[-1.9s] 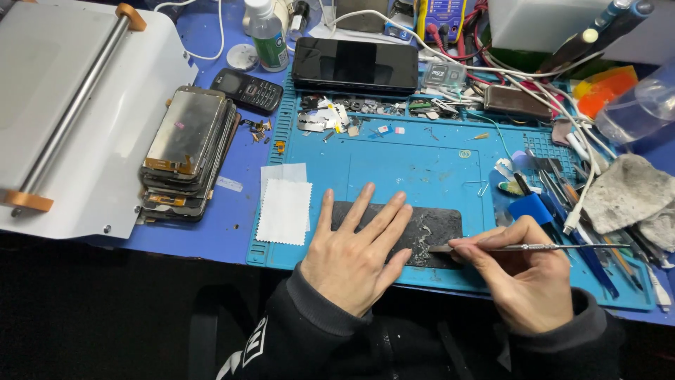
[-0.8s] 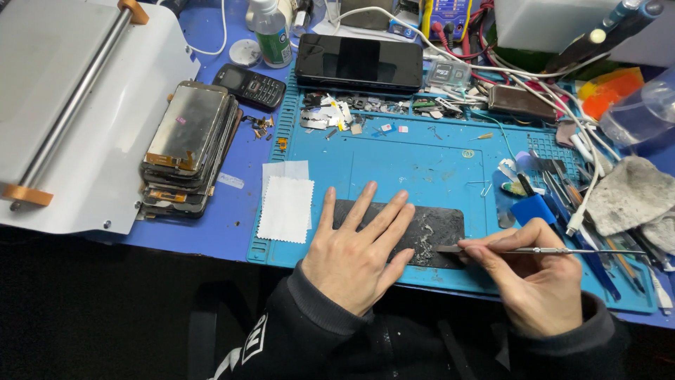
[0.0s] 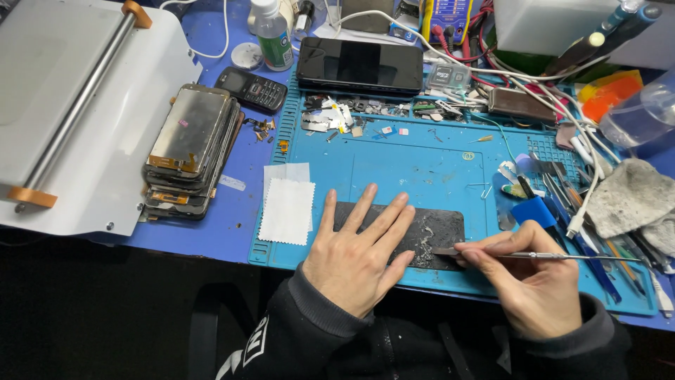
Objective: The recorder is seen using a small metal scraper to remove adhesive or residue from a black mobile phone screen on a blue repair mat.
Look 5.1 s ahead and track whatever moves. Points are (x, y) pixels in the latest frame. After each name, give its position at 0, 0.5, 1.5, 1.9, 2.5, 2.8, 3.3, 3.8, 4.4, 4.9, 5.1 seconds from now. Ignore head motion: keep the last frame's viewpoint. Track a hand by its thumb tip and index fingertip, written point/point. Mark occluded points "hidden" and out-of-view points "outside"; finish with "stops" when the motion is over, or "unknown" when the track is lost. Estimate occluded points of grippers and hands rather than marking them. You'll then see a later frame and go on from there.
thin metal scraper: (536, 255) (532, 256) (523, 258) (522, 257) (520, 257) stops

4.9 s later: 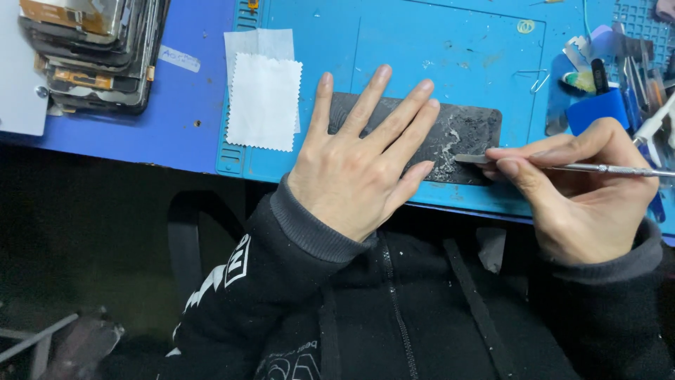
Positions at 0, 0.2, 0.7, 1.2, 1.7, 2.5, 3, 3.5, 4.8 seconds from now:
thin metal scraper: (585, 167) (590, 172) (589, 173) (582, 174) (585, 173) (589, 177) (595, 176) (593, 179) (586, 184)
left hand: (426, 170)/(432, 103) (428, 170)/(434, 102) (425, 173)/(431, 105) (426, 172)/(431, 105) (429, 170)/(432, 102) (426, 169)/(431, 103) (430, 164)/(441, 95) (435, 166)/(442, 96) (435, 160)/(444, 90)
right hand: (512, 155)/(553, 165) (517, 157)/(561, 158) (516, 158)/(560, 161) (510, 160)/(551, 161) (512, 157)/(557, 158) (515, 160)/(557, 166) (512, 162)/(547, 172) (510, 165)/(543, 174) (507, 164)/(542, 176)

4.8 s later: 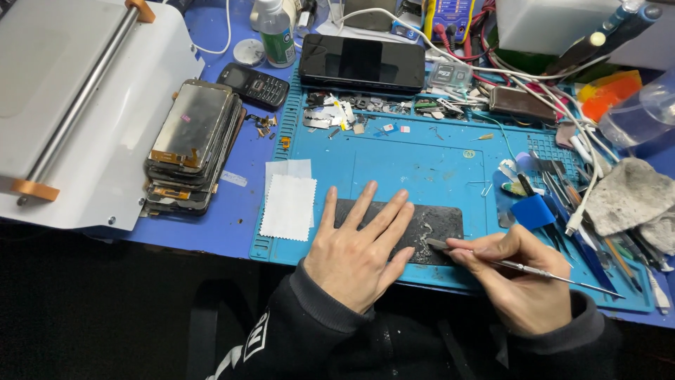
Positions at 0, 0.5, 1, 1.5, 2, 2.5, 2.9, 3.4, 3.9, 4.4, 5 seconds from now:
thin metal scraper: (522, 268) (529, 268) (524, 271) (515, 267) (530, 251) (514, 252) (513, 251) (516, 252) (514, 250) (517, 251) (511, 249)
right hand: (464, 255)/(490, 263) (473, 258)/(496, 265) (464, 255)/(491, 266) (466, 253)/(491, 259) (487, 244)/(509, 239) (467, 245)/(496, 248) (467, 247)/(494, 242) (469, 247)/(498, 249) (466, 244)/(495, 241) (468, 245)/(498, 247) (466, 244)/(493, 241)

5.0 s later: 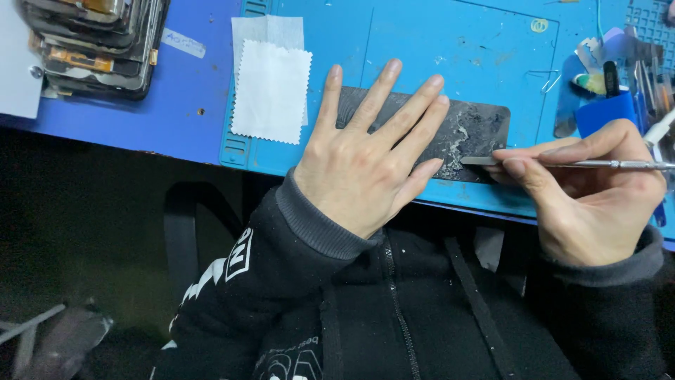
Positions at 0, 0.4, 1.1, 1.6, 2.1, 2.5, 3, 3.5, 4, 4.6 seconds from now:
thin metal scraper: (595, 164) (604, 170) (595, 165) (598, 165) (604, 167) (595, 167) (608, 169) (599, 174) (631, 156) (603, 168)
left hand: (437, 168)/(442, 99) (438, 170)/(444, 101) (439, 163)/(449, 95) (443, 159)/(452, 88) (442, 158)/(452, 88) (442, 157)/(453, 85) (444, 155)/(453, 86) (443, 156)/(452, 88) (440, 151)/(453, 87) (439, 157)/(452, 88)
right hand: (525, 153)/(570, 151) (529, 158)/(573, 157) (515, 158)/(542, 162) (515, 156)/(537, 161) (521, 156)/(550, 165) (513, 158)/(540, 163) (521, 155)/(553, 165) (514, 162)/(542, 170) (564, 135)/(591, 128) (539, 158)/(582, 148)

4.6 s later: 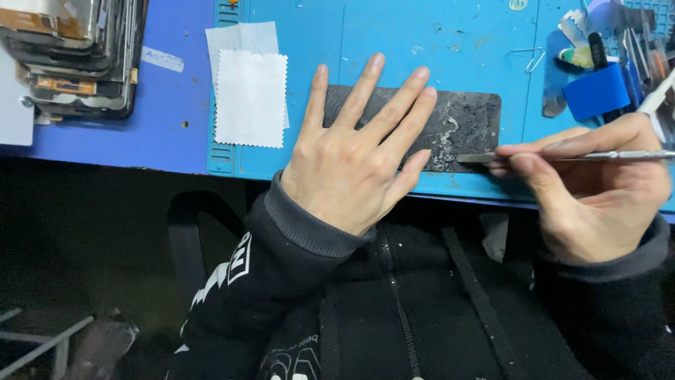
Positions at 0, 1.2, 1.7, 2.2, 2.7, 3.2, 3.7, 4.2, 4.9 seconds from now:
thin metal scraper: (592, 156) (581, 163) (576, 162) (574, 160) (580, 164) (583, 163) (572, 162) (586, 162) (577, 164)
right hand: (526, 150)/(568, 138) (515, 152)/(555, 151) (511, 153)/(546, 153) (507, 156)/(545, 150) (510, 154)/(553, 154) (516, 155)/(549, 155) (504, 154)/(537, 156) (516, 152)/(550, 155) (505, 156)/(540, 159)

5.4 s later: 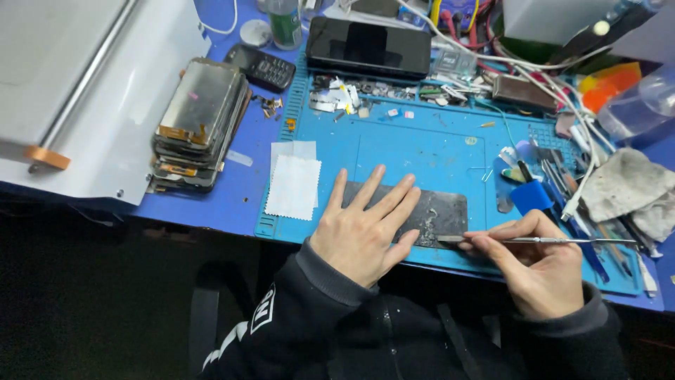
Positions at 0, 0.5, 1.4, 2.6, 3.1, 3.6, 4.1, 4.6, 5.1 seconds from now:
thin metal scraper: (537, 241) (522, 236) (523, 239) (530, 236) (539, 237) (518, 241) (519, 248) (514, 249) (513, 249)
right hand: (483, 238)/(500, 241) (472, 237)/(485, 238) (473, 238)/(488, 239) (478, 237)/(490, 238) (488, 239)/(507, 231) (472, 235)/(496, 230) (473, 240)/(497, 240) (470, 243)/(494, 243) (467, 240)/(491, 240)

